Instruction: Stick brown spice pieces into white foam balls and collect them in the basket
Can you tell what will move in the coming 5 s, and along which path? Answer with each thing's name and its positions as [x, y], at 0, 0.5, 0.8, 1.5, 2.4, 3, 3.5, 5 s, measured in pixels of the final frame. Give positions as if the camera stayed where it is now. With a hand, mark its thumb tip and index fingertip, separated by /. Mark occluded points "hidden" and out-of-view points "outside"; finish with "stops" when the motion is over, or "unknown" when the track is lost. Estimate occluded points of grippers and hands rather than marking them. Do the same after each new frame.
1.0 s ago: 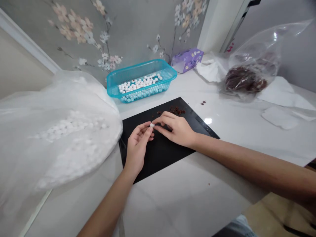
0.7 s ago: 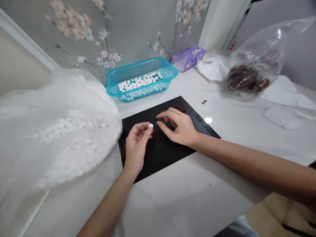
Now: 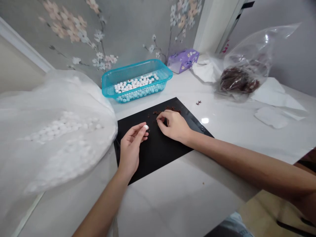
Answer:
left hand: [146, 129]/[146, 124] [146, 128]/[146, 124] [146, 129]/[146, 124] [149, 129]/[148, 126] [150, 132]/[149, 127] [150, 133]/[149, 128] stops
right hand: [160, 121]/[157, 123] [162, 124]/[157, 122] [157, 124]/[157, 123] [151, 125]/[153, 128] [152, 128]/[155, 129] [151, 130]/[156, 130] [153, 125]/[150, 124] [153, 133]/[151, 133]

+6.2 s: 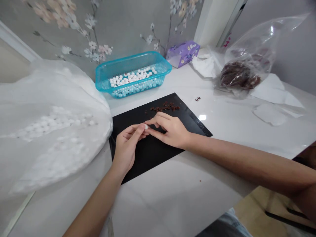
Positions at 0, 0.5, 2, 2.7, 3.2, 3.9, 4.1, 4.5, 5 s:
white foam ball: [146, 126] [147, 127] [146, 127] [143, 126] [131, 67] hidden hidden hidden hidden
left hand: [145, 127]/[147, 126] [145, 127]/[148, 126] [144, 126]/[147, 125] [141, 126]/[145, 126] [123, 124]/[136, 123] [132, 131]/[136, 133] [120, 128]/[128, 129] [137, 129]/[139, 125] [131, 125]/[132, 123]
right hand: [148, 130]/[146, 125] [149, 129]/[147, 127] [148, 130]/[147, 126] [145, 133]/[143, 123] [131, 69]/[130, 67] [87, 127]/[89, 127] [94, 116]/[97, 112] [143, 133]/[140, 127] [150, 120]/[149, 120]

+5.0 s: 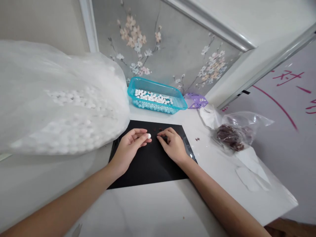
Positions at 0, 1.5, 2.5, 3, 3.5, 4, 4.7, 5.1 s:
left hand: [149, 133]/[148, 132] [152, 137]/[154, 134] [153, 138]/[153, 135] [154, 139]/[154, 136] [154, 139]/[155, 137] [155, 142]/[156, 139] [154, 139]/[154, 136] [154, 139]/[154, 138]
right hand: [159, 136]/[157, 136] [156, 137]/[156, 139] [157, 138]/[156, 140] [157, 138]/[158, 141] [156, 140]/[160, 142] [156, 141]/[160, 143] [158, 136]/[160, 140] [159, 137]/[157, 138]

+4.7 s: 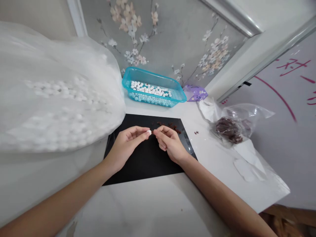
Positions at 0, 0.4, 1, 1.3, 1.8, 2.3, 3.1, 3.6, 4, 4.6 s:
white foam ball: [150, 132] [150, 133] [150, 133] [158, 103] hidden hidden hidden hidden hidden hidden
white foam ball: hidden hidden hidden hidden hidden [101, 120] [148, 133] [145, 130] [146, 130] [147, 132]
left hand: [150, 134]/[151, 130] [151, 133]/[151, 133] [150, 132]/[152, 133] [144, 129]/[149, 129] [142, 133]/[146, 132] unknown
right hand: [155, 130]/[158, 135] [156, 132]/[154, 133] [154, 134]/[154, 133] [160, 103]/[163, 105] [86, 111]/[88, 111] [101, 124]/[103, 119] [158, 125]/[156, 120] [154, 124]/[154, 126] [152, 125]/[151, 130] [151, 129]/[153, 133]

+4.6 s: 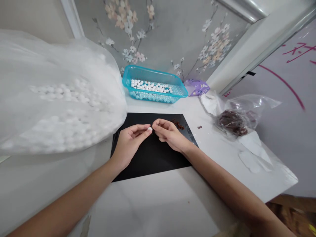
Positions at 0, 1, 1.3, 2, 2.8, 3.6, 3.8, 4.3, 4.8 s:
small brown spice piece: [152, 127] [152, 136] [152, 138] [151, 127] [152, 126] [152, 127] [152, 127] [153, 129] [155, 127]
right hand: [154, 125]/[155, 129] [154, 126]/[153, 126] [154, 138]/[152, 135] [156, 126]/[155, 129] [154, 126]/[154, 129] [153, 128]/[154, 129] [153, 129]/[155, 129] [154, 131]/[157, 130] [157, 127]/[156, 127]

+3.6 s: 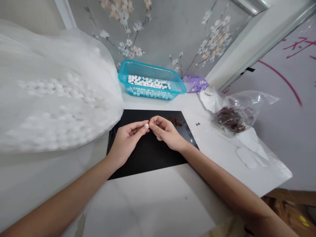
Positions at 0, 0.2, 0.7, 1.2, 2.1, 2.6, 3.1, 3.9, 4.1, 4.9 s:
left hand: [149, 127]/[150, 121] [149, 128]/[150, 121] [150, 129]/[151, 123] [149, 125]/[152, 124] [148, 124]/[153, 125] [147, 122]/[151, 124] [149, 124]/[150, 123] [151, 129]/[147, 127] stops
right hand: [150, 125]/[151, 126] [150, 126]/[152, 126] [150, 128]/[154, 128] [154, 124]/[153, 124] [149, 130]/[150, 132] [148, 130]/[151, 124] [151, 128]/[150, 120] [150, 130]/[148, 128] [151, 132]/[147, 130] [150, 131]/[146, 124]

